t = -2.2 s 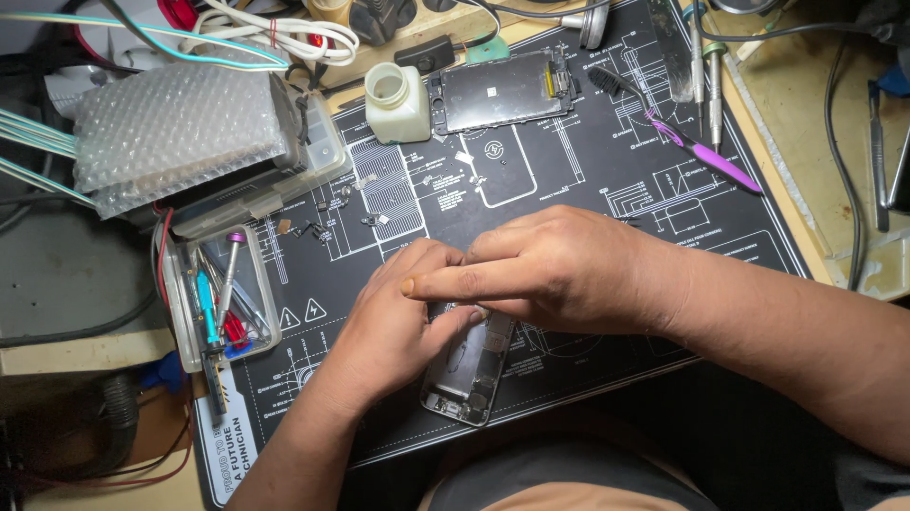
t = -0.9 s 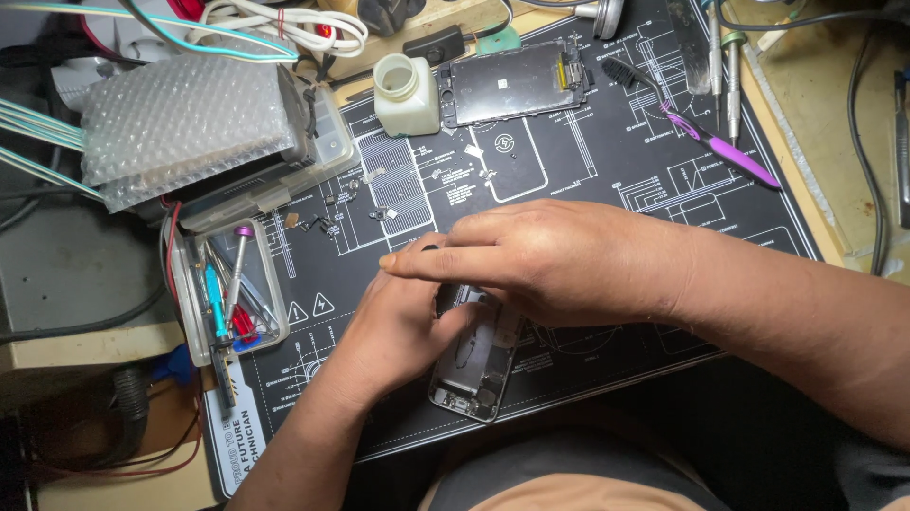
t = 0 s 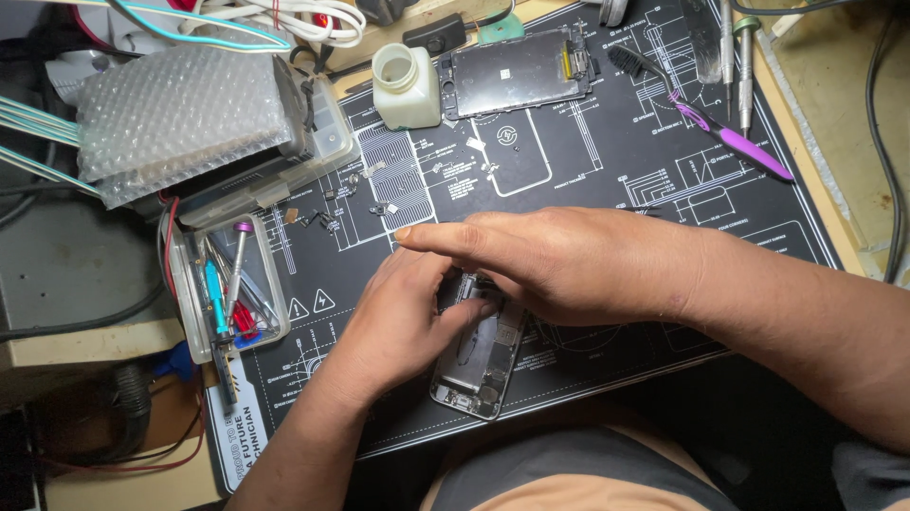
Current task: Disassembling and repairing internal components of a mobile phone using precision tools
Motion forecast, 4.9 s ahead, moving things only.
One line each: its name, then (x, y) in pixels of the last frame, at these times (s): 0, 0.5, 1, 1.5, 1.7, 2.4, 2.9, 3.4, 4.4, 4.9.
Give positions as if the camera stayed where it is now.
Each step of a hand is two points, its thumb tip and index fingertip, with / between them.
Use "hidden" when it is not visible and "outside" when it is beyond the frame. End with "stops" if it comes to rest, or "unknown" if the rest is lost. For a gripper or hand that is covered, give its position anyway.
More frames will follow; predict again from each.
silver precision screwdriver with black cap: (464, 278) (487, 229) (596, 171) (666, 169) (705, 134) (642, 105) (568, 82) (629, 85) (678, 125) (678, 125)
left hand: (488, 306)/(477, 257) (490, 306)/(484, 268) (487, 311)/(478, 279) (489, 323)/(479, 278) (520, 355)/(482, 274) (513, 351)/(481, 278) (510, 352)/(478, 280) (509, 352)/(474, 280) (505, 350)/(468, 272) (446, 337)/(429, 266)
right hand: (503, 281)/(409, 237) (510, 245)/(441, 197) (597, 210)/(571, 135) (641, 221)/(613, 211) (653, 189)/(647, 150) (628, 160)/(601, 99) (572, 152)/(527, 72) (651, 133)/(601, 115) (544, 280)/(556, 277) (529, 278)/(523, 264)

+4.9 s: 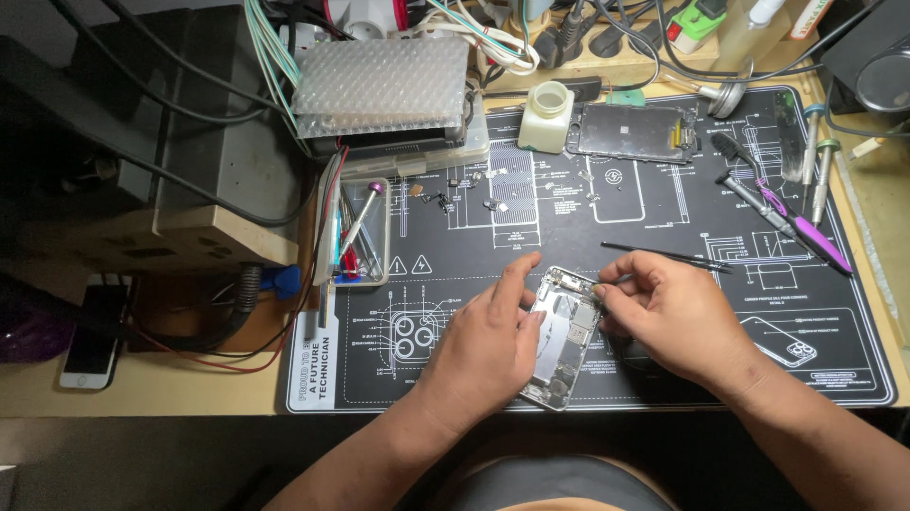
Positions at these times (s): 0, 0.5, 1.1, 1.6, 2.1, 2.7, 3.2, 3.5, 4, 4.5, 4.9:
black tweezers: (668, 255) (668, 255) (652, 257) (681, 289) (623, 310) (605, 296) (601, 298) (601, 300) (626, 293) (673, 267) (691, 289)
left hand: (534, 318)/(536, 256) (527, 320)/(533, 271) (523, 409)/(543, 258) (528, 310)/(531, 265) (527, 307)/(532, 276) (525, 309)/(532, 277) (526, 311)/(538, 275) (525, 310)/(536, 250) (537, 317)/(532, 283) stops
right hand: (605, 297)/(600, 285) (582, 301)/(580, 293) (666, 269)/(663, 251) (675, 299)/(666, 287) (633, 321)/(612, 309) (625, 311)/(603, 294) (622, 312)/(598, 297) (624, 313)/(597, 298) (642, 306)/(622, 289) (670, 277)/(677, 267) (701, 300)/(699, 288)

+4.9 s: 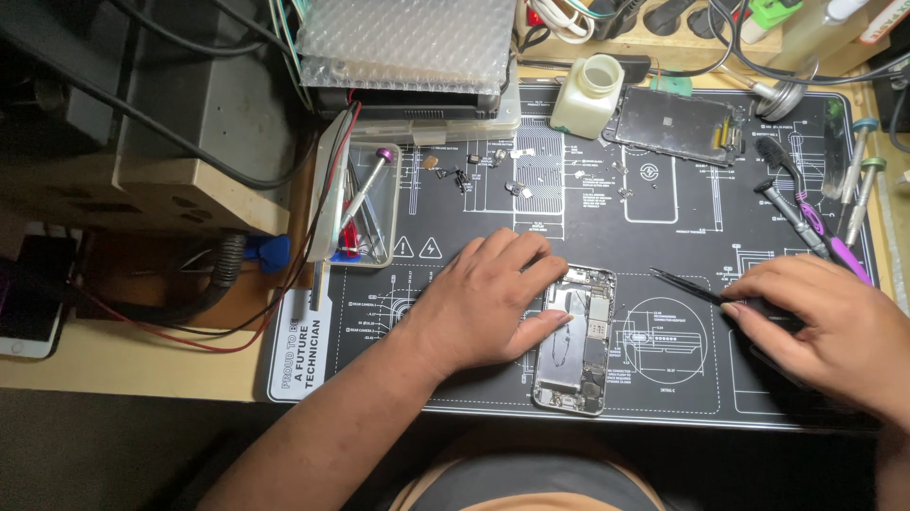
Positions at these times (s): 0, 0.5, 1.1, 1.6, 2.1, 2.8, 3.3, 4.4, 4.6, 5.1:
left hand: (566, 319)/(553, 278) (561, 323)/(548, 282) (563, 316)/(553, 258) (558, 312)/(540, 274) (558, 311)/(540, 273) (557, 311)/(540, 275) (565, 296)/(538, 295) (577, 290)/(577, 276) (577, 291)/(579, 278) (577, 292)/(579, 283)
right hand: (730, 313)/(727, 299) (600, 295)/(571, 277) (581, 299)/(564, 284) (573, 304)/(569, 284) (585, 298)/(565, 284) (576, 298)/(565, 281) (652, 232)/(639, 208) (695, 208)/(683, 190) (699, 209)/(687, 189) (705, 193)/(693, 183)

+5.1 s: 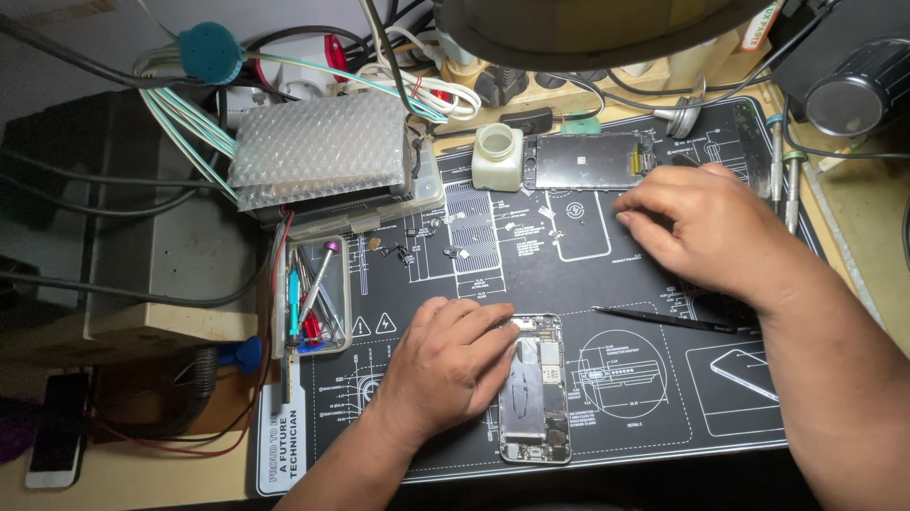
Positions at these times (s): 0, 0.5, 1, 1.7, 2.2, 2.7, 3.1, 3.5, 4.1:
black tweezers: (664, 319) (664, 319) (664, 319) (664, 319) (664, 319) (664, 319) (653, 319) (635, 280) (606, 245)
left hand: (512, 345)/(514, 335) (508, 345)/(501, 343) (503, 345)/(508, 324) (494, 327)/(505, 316) (488, 338)/(497, 335) (490, 319)/(483, 324) (502, 311)/(501, 310) (517, 307)/(508, 302) (519, 302)/(494, 263)
right hand: (628, 221)/(617, 212) (585, 217)/(610, 226) (563, 258)/(567, 277) (506, 313)/(511, 331) (507, 310)/(509, 331) (692, 233)/(685, 228) (646, 328)/(670, 308) (634, 297)/(639, 274) (582, 269)/(565, 256)

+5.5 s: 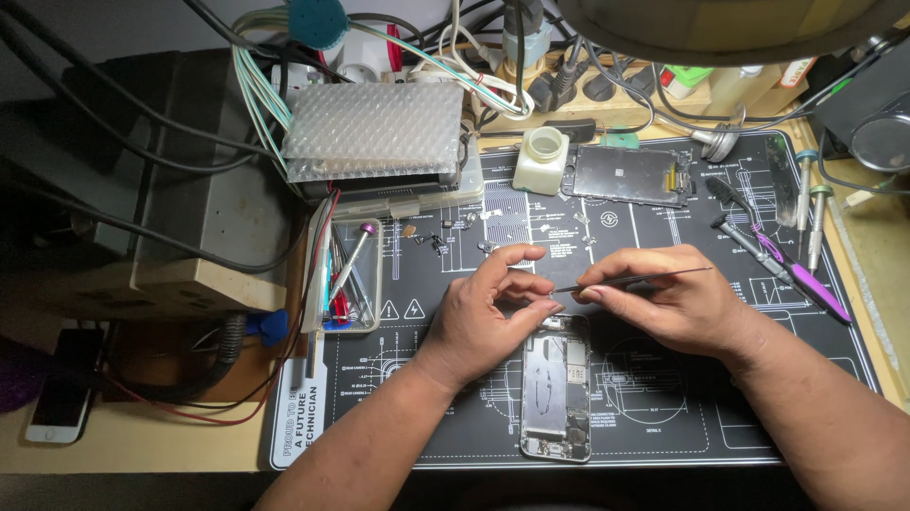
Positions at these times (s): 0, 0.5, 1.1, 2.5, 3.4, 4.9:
silver precision screwdriver with black cap: (754, 250) (754, 250) (754, 250) (754, 250) (754, 250) (742, 198)
black tweezers: (634, 278) (627, 306) (620, 309) (623, 307) (715, 313) (617, 355)
left hand: (547, 305)/(541, 254) (550, 340)/(542, 338) (558, 339)/(556, 333) (555, 326)/(545, 333) (555, 329)/(545, 334) (552, 336)/(542, 336)
right hand: (588, 291)/(581, 289) (596, 327)/(596, 321) (590, 327)/(592, 324) (590, 326)/(588, 321) (704, 352)/(669, 328) (728, 207)/(742, 200)

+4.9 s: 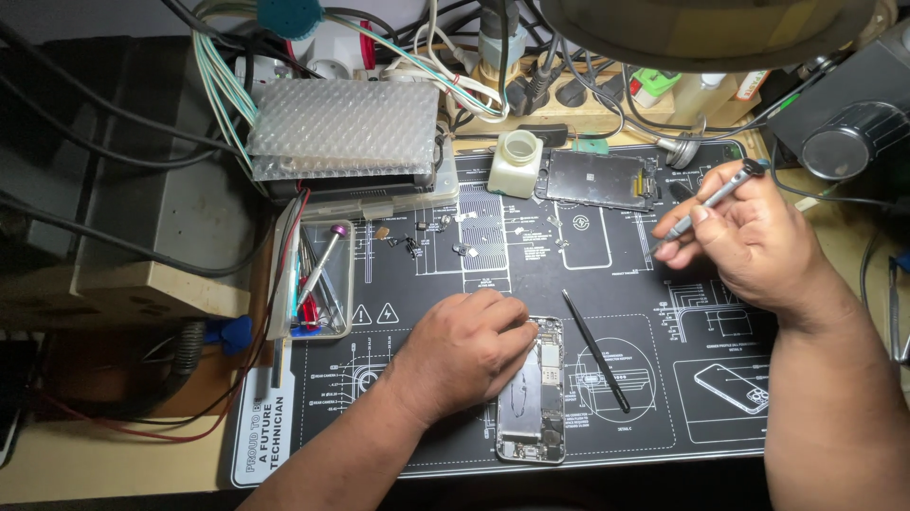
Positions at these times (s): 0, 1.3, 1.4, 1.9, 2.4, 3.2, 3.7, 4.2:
silver precision screwdriver with black cap: (710, 203) (662, 241) (646, 249) (608, 265) (593, 272) (592, 274) (597, 273) (600, 277)
left hand: (530, 337)/(520, 337) (529, 335)/(515, 342) (532, 337)/(518, 340) (544, 334)/(524, 312) (525, 311)/(519, 312) (520, 311)/(523, 312) (527, 309)/(522, 309) (531, 314)/(518, 316)
right hand: (695, 212)/(706, 205) (635, 264)/(642, 249) (624, 269)/(631, 256) (592, 283)/(598, 269) (579, 292)/(582, 277) (579, 294)/(582, 280) (581, 294)/(586, 280) (585, 297)/(589, 285)

